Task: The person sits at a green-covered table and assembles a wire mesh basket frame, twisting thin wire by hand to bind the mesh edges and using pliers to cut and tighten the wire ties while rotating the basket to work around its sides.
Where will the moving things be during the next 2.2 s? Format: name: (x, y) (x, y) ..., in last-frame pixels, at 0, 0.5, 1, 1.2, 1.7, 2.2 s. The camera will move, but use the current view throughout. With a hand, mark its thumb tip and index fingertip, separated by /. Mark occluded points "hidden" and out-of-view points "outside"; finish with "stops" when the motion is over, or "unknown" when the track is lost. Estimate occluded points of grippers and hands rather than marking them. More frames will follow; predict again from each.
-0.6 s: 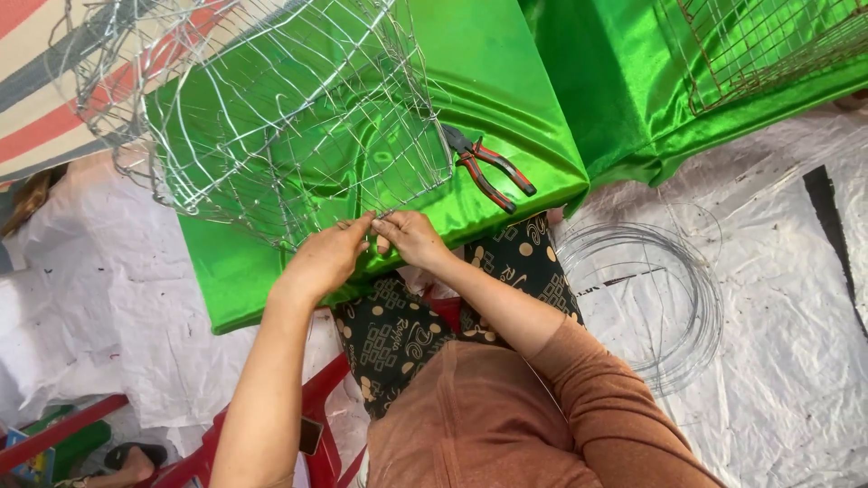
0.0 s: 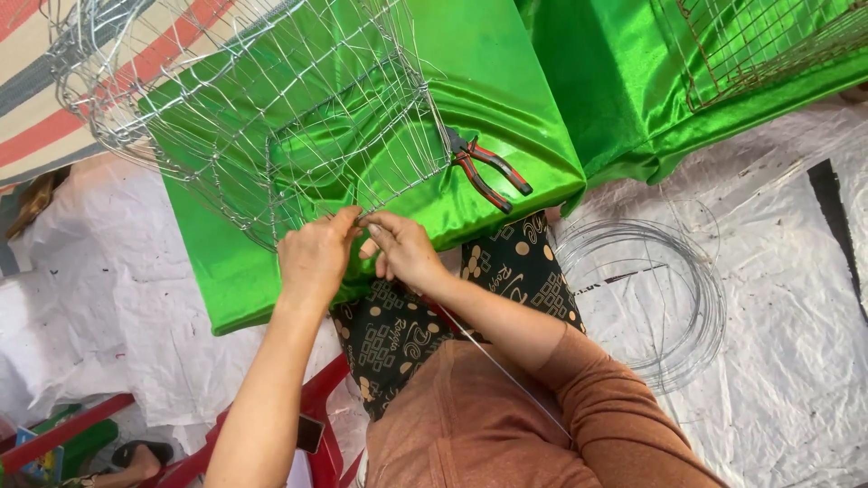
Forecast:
silver wire mesh basket: (258, 106) (268, 115) (276, 124) (287, 127) (307, 118) (302, 114)
thin binding wire strand: (472, 339) (464, 354) (457, 366) (442, 336) (513, 285) (511, 292)
left hand: (353, 232)/(359, 214) (360, 223)/(344, 235) (352, 226)/(348, 235) (367, 235)/(353, 235) (375, 231)/(367, 232) (367, 237)/(368, 230)
right hand: (373, 226)/(361, 219) (375, 256)/(362, 251) (370, 280)/(358, 281) (365, 254)/(354, 254) (418, 251)/(398, 263) (384, 221)/(382, 226)

